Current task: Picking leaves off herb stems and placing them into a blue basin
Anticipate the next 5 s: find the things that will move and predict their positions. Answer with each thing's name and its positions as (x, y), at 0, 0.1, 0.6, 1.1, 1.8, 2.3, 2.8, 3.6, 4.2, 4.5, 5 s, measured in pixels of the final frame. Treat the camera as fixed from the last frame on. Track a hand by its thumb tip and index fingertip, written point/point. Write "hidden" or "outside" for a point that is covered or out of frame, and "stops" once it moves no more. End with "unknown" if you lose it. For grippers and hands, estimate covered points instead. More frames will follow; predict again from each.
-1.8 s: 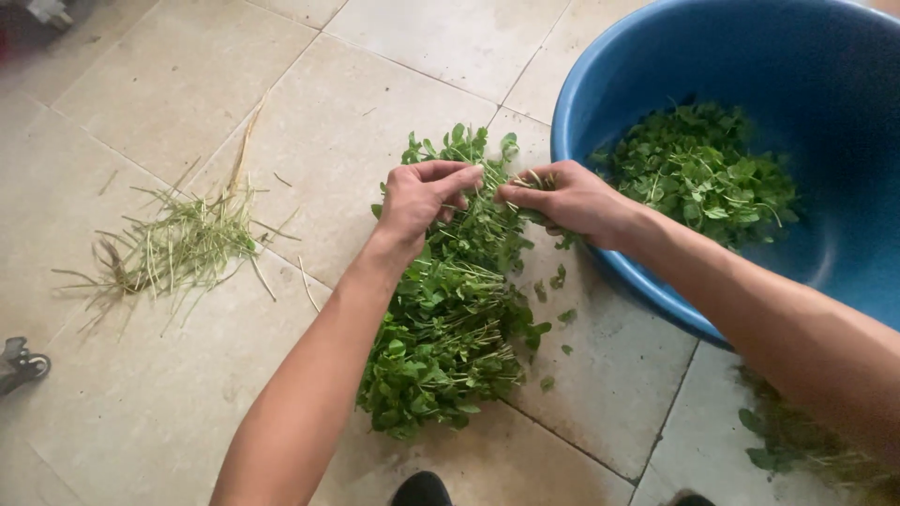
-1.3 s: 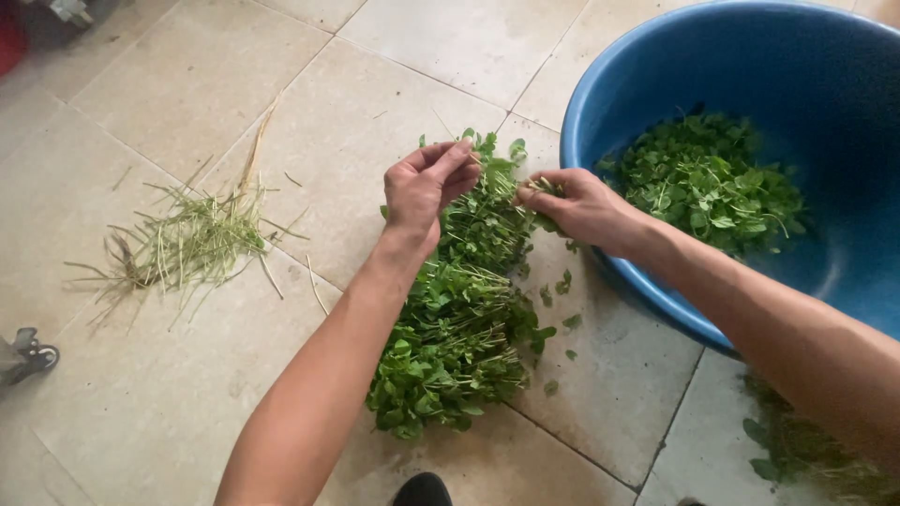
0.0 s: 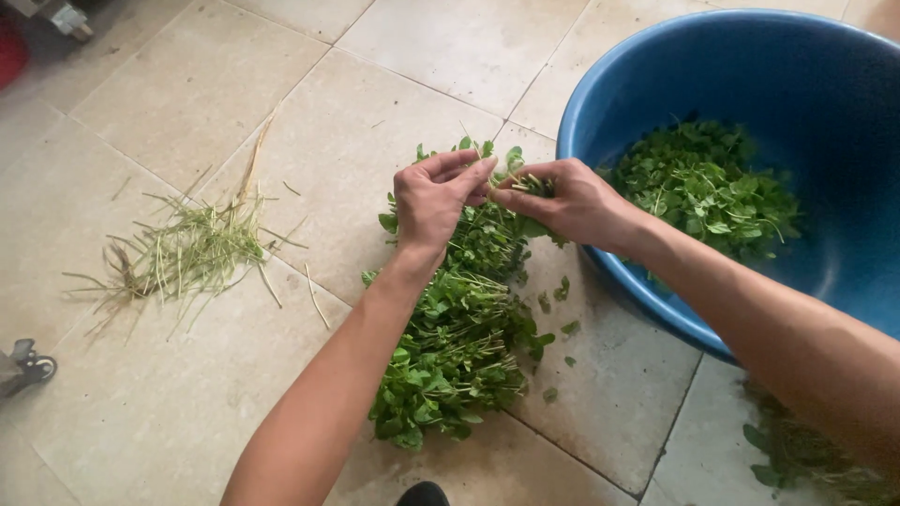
handful of picked herb leaves: (537, 197) (536, 195) (556, 207) (556, 209) (559, 208) (551, 214) (519, 206) (534, 190) (527, 182) (532, 202) (536, 196)
long herb sprig: hidden hidden hidden hidden hidden (428, 206) (472, 186) (482, 178) (475, 172) (454, 152) (458, 132)
left hand: (491, 159)/(472, 153) (492, 162)/(475, 156) (360, 160)/(349, 153) (471, 270)/(473, 278) (472, 280)/(478, 282) (438, 146)/(428, 144) (458, 128)/(447, 128) (491, 159)/(473, 152) (477, 138)/(462, 143) (441, 130)/(431, 143) (468, 124)/(460, 124)
right hand: (498, 204)/(498, 203) (502, 202)/(499, 196) (524, 181)/(530, 200) (522, 192)/(525, 204) (521, 193)/(530, 209) (510, 206)/(511, 213) (485, 214)/(481, 215) (494, 173)/(507, 200) (495, 170)/(498, 178) (493, 181)/(489, 177) (509, 174)/(502, 186)

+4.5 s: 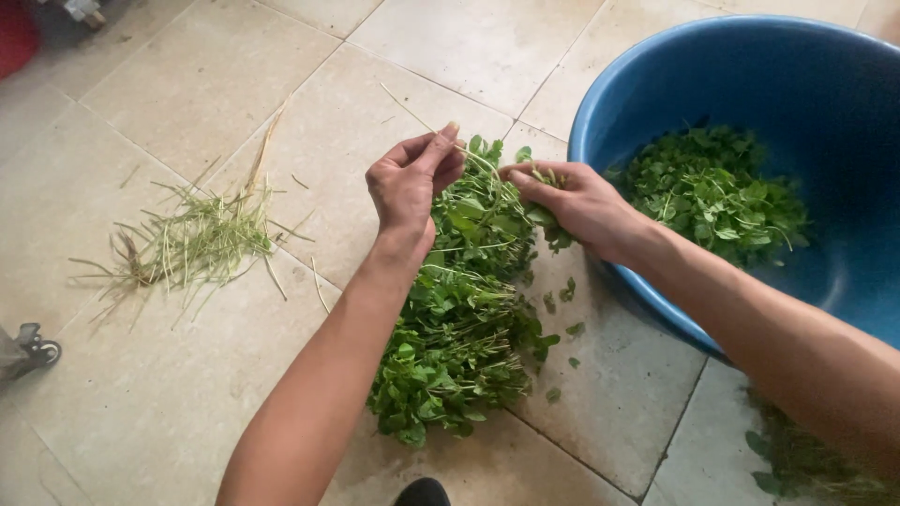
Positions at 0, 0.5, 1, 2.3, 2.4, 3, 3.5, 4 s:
handful of picked herb leaves: (543, 204) (547, 198) (562, 196) (539, 199) (541, 199) (544, 200) (563, 198) (559, 210)
long herb sprig: (467, 152) (472, 131) hidden hidden hidden hidden hidden hidden
herb sprig: hidden hidden hidden (511, 199) (512, 199) (502, 195) (487, 170) (448, 145)
left hand: (454, 129)/(444, 141) (483, 123)/(475, 123) (286, 187)/(289, 189) (499, 161)/(498, 159) (503, 163)/(500, 155) (500, 157)/(491, 152) (468, 136)/(462, 135) (410, 125)/(405, 131)
right hand: (505, 181)/(501, 177) (521, 175)/(513, 187) (553, 158)/(546, 170) (506, 192)/(500, 193) (508, 192)/(501, 194) (503, 187)/(505, 191) (525, 176)/(514, 167) (512, 187)/(500, 183)

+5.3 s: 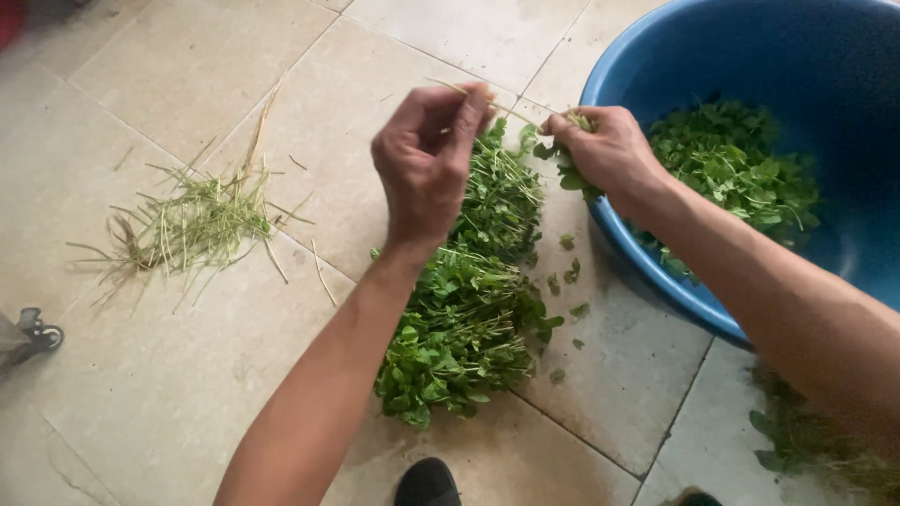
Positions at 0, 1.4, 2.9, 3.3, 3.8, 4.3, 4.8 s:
handful of picked herb leaves: (571, 157) (598, 178) (566, 170) (548, 180) (594, 144) (551, 179) (586, 154)
broad-leaved herb sprig: hidden (505, 198) (529, 159) (520, 168) (493, 154) (491, 149) (503, 128)
left hand: (482, 103)/(481, 105) (503, 177)/(497, 175) (520, 135)/(505, 128) (509, 140)/(496, 134) (466, 124)/(458, 116) (472, 112)/(460, 114) (459, 107)/(449, 113)
right hand: (551, 122)/(542, 134) (568, 152)/(575, 162) (550, 131)/(536, 153) (518, 184)/(516, 171) (566, 116)/(564, 134) (539, 192)/(519, 168) (553, 129)/(555, 128)

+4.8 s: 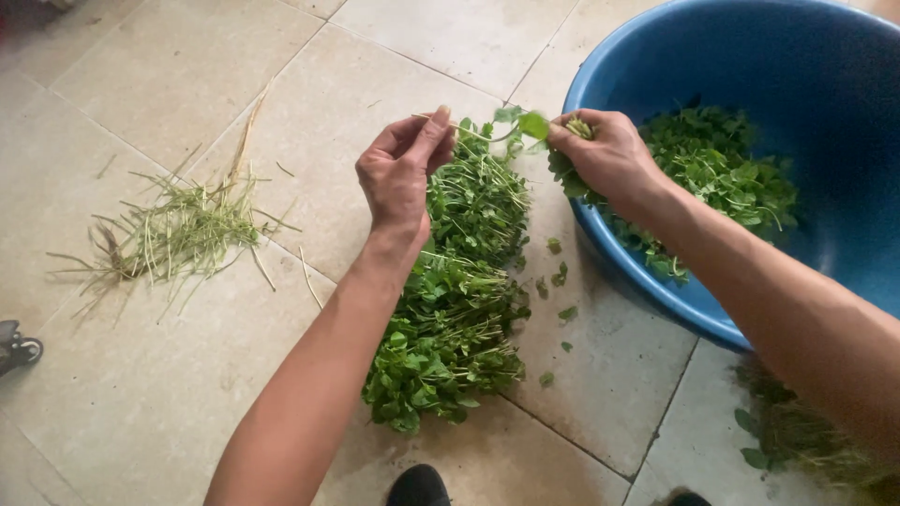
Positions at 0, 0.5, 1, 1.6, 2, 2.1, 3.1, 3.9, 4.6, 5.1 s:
handful of picked herb leaves: (571, 159) (536, 165) (558, 170) (569, 178) (575, 189) (577, 189) (560, 204) (541, 214) (532, 223) (527, 235)
broad-leaved herb sprig: (489, 135) (495, 141) (476, 148) hidden hidden hidden hidden hidden hidden hidden
herb sprig: hidden hidden hidden hidden hidden hidden (469, 211) (474, 225) (416, 194) (367, 146)
left hand: (445, 115)/(435, 121) (478, 125)/(466, 131) (455, 132)/(450, 129) (476, 322)/(480, 319) (468, 355)/(464, 361) (466, 354)/(461, 358) (440, 235)/(443, 244) (460, 242)/(466, 235) (413, 176)/(403, 167) (369, 132)/(364, 127)
right hand: (539, 135)/(541, 134) (514, 168)/(508, 151) (531, 143)/(518, 153) (548, 139)/(542, 157) (547, 148)/(540, 163) (546, 148)/(540, 163) (524, 180)/(523, 191) (485, 189)/(489, 189) (486, 206)/(493, 218) (489, 221)/(491, 226)

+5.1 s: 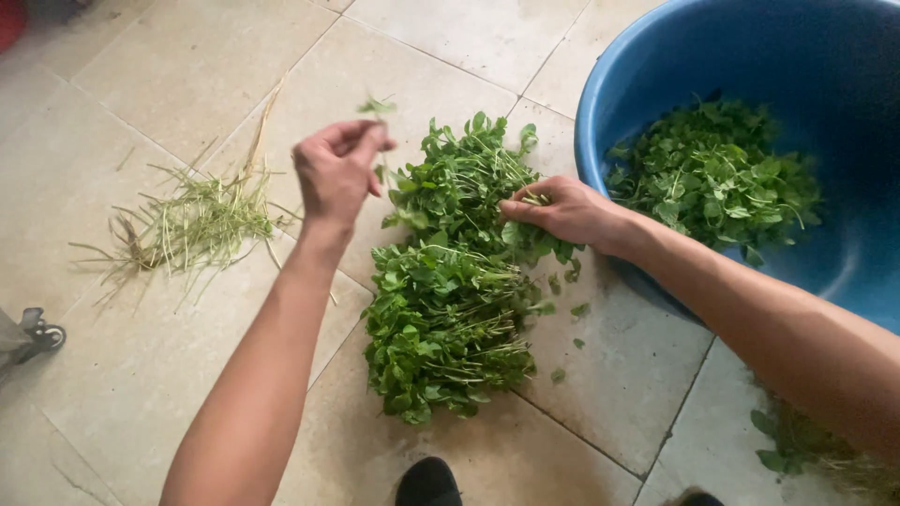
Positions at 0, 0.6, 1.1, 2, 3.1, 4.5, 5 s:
handful of picked herb leaves: (541, 232) (540, 193) (544, 225) (535, 201) (566, 206) (559, 211) (551, 212)
herb sprig: (380, 141) (497, 189) (460, 183) (475, 168) hidden hidden hidden
left hand: (382, 127)/(377, 122) (487, 192)/(494, 186) (449, 155)/(442, 159) (469, 148)/(461, 147) (516, 307)/(513, 308) (500, 220)/(492, 217) (496, 217)/(502, 205)
right hand: (502, 217)/(504, 223) (501, 183)/(507, 179) (498, 201)/(498, 217) (492, 170)/(489, 184) (527, 171)/(528, 184) (511, 203)/(507, 186) (499, 196)/(498, 189)

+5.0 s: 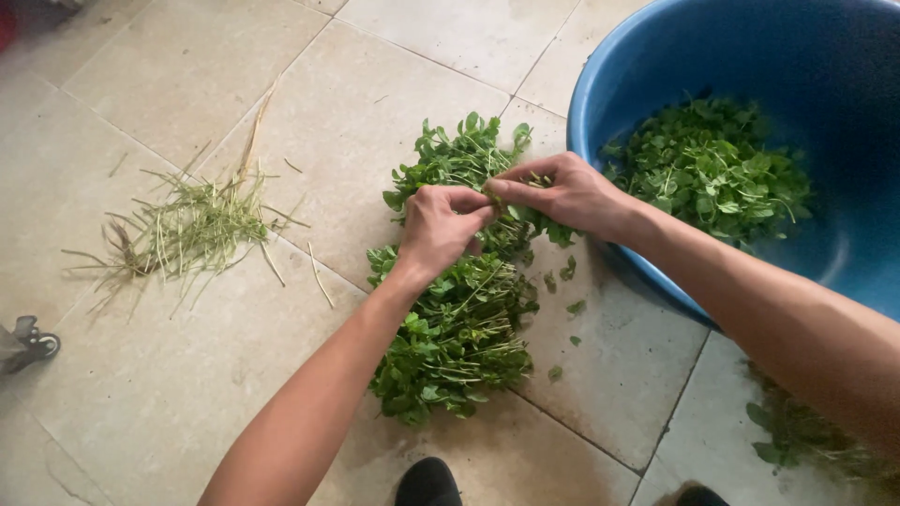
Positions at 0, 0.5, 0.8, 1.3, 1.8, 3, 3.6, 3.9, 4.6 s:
handful of picked herb leaves: (541, 211) (567, 203) (539, 221) (538, 217) (535, 209) (555, 205) (538, 232) (528, 219) (524, 209)
herb sprig: (495, 204) (448, 220) (453, 178) (459, 165) (465, 152) hidden hidden hidden hidden
herb sprig: hidden hidden hidden hidden hidden hidden (482, 219) (487, 210) (487, 192)
left hand: (487, 217)/(493, 204) (454, 196)/(450, 191) (444, 158)/(437, 165) (451, 145)/(446, 152) (476, 156)/(470, 155) (469, 295)/(473, 300) (477, 185)/(468, 186) (483, 172)/(474, 165) (478, 164)/(467, 163)
right hand: (490, 196)/(488, 189) (523, 189)/(526, 202) (490, 210)/(484, 209) (502, 192)/(501, 197) (488, 183)/(481, 192) (505, 186)/(513, 193) (489, 214)/(488, 211) (490, 197)/(484, 199) (481, 199)/(481, 193)

